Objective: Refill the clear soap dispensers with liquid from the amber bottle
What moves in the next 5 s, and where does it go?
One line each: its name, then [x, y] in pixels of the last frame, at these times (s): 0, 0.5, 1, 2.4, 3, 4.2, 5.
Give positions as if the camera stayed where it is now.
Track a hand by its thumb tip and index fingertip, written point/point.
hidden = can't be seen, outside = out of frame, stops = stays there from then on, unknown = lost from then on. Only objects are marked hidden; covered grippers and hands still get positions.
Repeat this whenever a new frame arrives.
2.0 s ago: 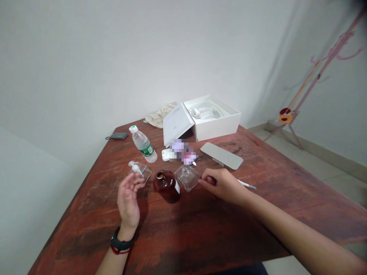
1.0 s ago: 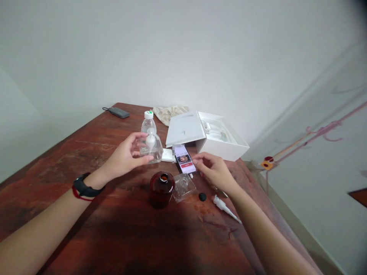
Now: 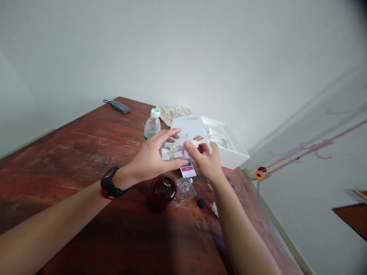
right hand: [184, 144]/[192, 153] [183, 145]/[192, 156] [185, 149]/[190, 149] [189, 151]/[200, 129] [192, 150]/[200, 133] [191, 153]/[198, 131] [190, 149]/[199, 128]

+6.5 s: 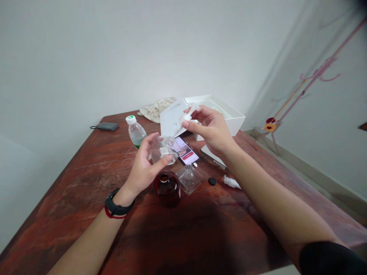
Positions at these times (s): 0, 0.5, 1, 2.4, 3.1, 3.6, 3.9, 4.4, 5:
white dispenser pump: [186, 118] [188, 117] [189, 116] [189, 117] [184, 118] [184, 120] [186, 119] [189, 117] [223, 133]
left hand: [172, 156]/[160, 135] [172, 156]/[160, 135] [173, 156]/[161, 135] [173, 158]/[164, 136] [173, 158]/[164, 137] [173, 159]/[164, 137] [173, 157]/[165, 137] [172, 157]/[164, 138] [165, 152]/[156, 139]
right hand: [180, 124]/[186, 118] [182, 123]/[189, 117] [184, 124]/[193, 110] [184, 126]/[190, 111] [181, 127]/[187, 115] [180, 129]/[186, 114] [179, 129]/[186, 114] [182, 125]/[190, 112] [223, 133]/[225, 127]

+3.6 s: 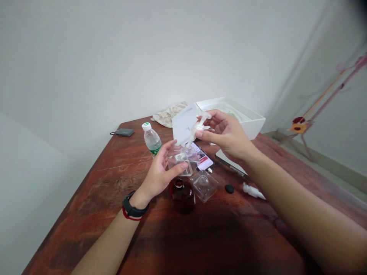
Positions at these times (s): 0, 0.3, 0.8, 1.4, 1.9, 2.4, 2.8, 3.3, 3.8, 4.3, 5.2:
clear square soap dispenser bottle: [180, 161] [183, 161] [184, 159] [172, 161] [150, 178] [148, 185] [147, 187] [145, 188] [148, 191] [152, 191] [154, 189]
white dispenser pump: [198, 127] [200, 126] [203, 124] [239, 138] [251, 205] [244, 188] [234, 201] stops
left hand: [187, 164]/[178, 143] [187, 163]/[178, 143] [186, 162]/[177, 143] [179, 158]/[170, 144] [155, 176]/[147, 160] [156, 188]/[146, 175] [158, 186]/[146, 174] [159, 188]/[148, 175] [161, 193]/[152, 176] stops
right hand: [194, 136]/[200, 121] [193, 135]/[200, 120] [196, 132]/[203, 118] [240, 139]/[242, 132] [245, 198]/[240, 186] [241, 186]/[243, 182] [230, 223]/[226, 210] [184, 221]/[190, 181] [183, 219]/[197, 179] [196, 217]/[200, 226] [187, 224]/[185, 228]

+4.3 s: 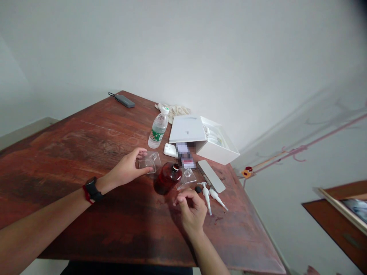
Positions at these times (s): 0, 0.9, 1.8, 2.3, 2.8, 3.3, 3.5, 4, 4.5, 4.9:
left hand: [153, 169]/[148, 153] [152, 170]/[148, 154] [151, 169]/[147, 153] [150, 169]/[147, 150] [147, 154]/[146, 150] [139, 151]/[135, 169] [138, 157]/[129, 176] [143, 151]/[144, 158] [149, 168]/[150, 153] [150, 168]/[151, 154]
right hand: [179, 194]/[177, 202] [168, 198]/[164, 200] [163, 203]/[161, 208] [161, 204]/[159, 209] [161, 204]/[159, 209] [160, 204]/[158, 210] [160, 204]/[158, 210] [160, 204]/[158, 210] [160, 203]/[159, 209] [173, 189]/[182, 176]

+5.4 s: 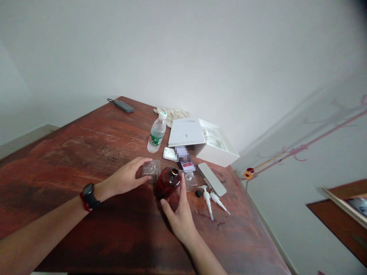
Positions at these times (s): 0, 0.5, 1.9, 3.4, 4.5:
clear square soap dispenser bottle: [150, 171] [151, 171] [151, 173] [151, 178] [149, 179]
clear square soap dispenser bottle: [190, 181] [199, 183] stops
left hand: [151, 176]/[153, 162] [151, 177]/[152, 162] [152, 171]/[152, 165] [152, 174]/[155, 170] [153, 177]/[152, 173]
right hand: [163, 201]/[183, 175] [167, 197]/[189, 175] [161, 200]/[177, 174] [161, 201]/[176, 178] [161, 201]/[176, 178]

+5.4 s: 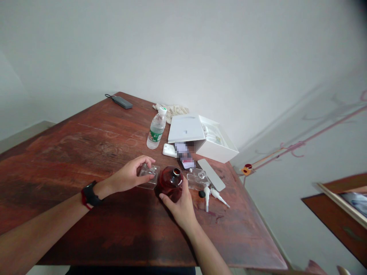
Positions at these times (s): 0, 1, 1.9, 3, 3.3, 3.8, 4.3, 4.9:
clear square soap dispenser bottle: [149, 176] [148, 177] [146, 179] [146, 180] [146, 177] [151, 180] [154, 184] [156, 186]
amber bottle: [170, 183] [171, 183] [170, 183] [171, 183] [170, 183] [182, 187] [190, 192] [193, 194]
left hand: [153, 176]/[149, 171] [154, 181]/[151, 175] [154, 180]/[154, 175] [151, 181]/[154, 175] [152, 177]/[155, 171] [154, 180]/[159, 175] [158, 185]/[162, 179] [153, 203]/[158, 178]
right hand: [162, 196]/[175, 173] [161, 196]/[175, 173] [161, 196]/[175, 173] [160, 196]/[175, 173] [159, 195]/[173, 173] [172, 198]/[186, 175] [181, 206]/[191, 179] [184, 207]/[195, 182]

